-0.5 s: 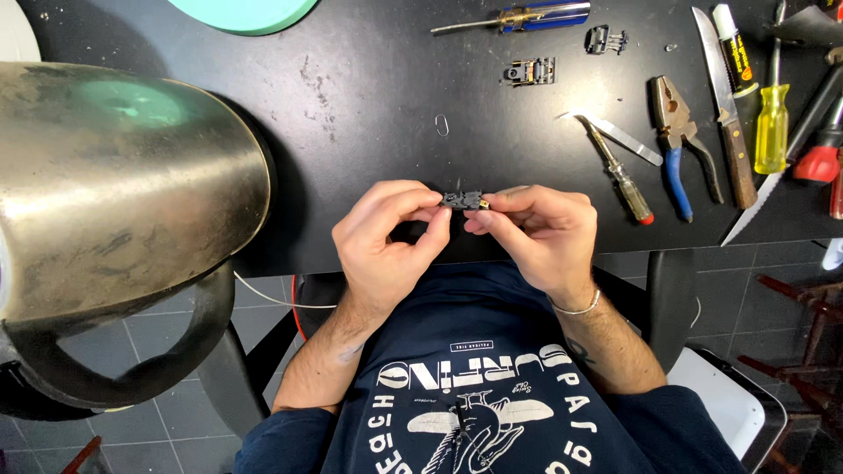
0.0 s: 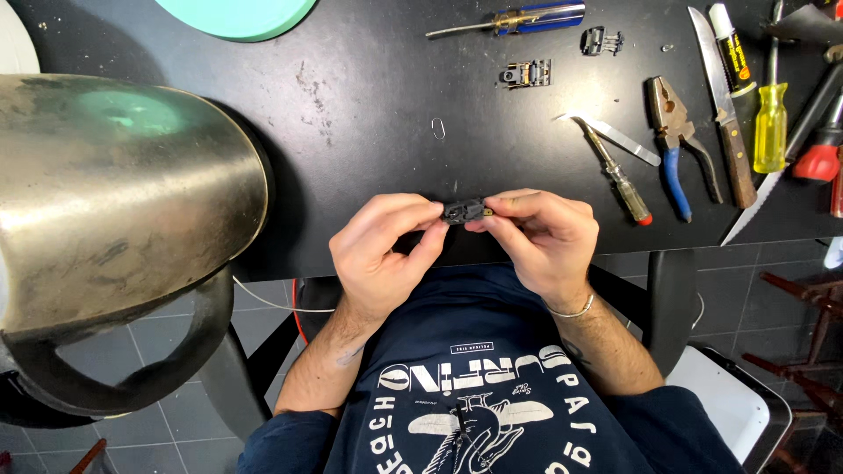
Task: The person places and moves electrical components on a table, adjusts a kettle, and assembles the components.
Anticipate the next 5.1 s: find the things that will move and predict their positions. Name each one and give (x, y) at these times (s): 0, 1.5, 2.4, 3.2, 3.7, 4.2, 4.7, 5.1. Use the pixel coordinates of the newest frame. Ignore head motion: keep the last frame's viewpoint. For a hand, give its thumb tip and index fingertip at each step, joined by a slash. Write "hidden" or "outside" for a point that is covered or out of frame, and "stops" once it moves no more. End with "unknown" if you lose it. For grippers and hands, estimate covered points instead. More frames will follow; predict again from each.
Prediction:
left hand: (448, 215)/(443, 210) (435, 203)/(446, 203) (449, 209)/(452, 189) (447, 205)/(454, 192) (448, 208)/(451, 189) (443, 210)/(443, 190) (443, 209)/(441, 189) (450, 206)/(451, 198)
right hand: (482, 215)/(486, 203) (481, 217)/(487, 215) (484, 214)/(488, 219) (487, 216)/(491, 215) (481, 217)/(488, 220) (479, 217)/(487, 222) (481, 216)/(492, 220) (490, 208)/(497, 202)

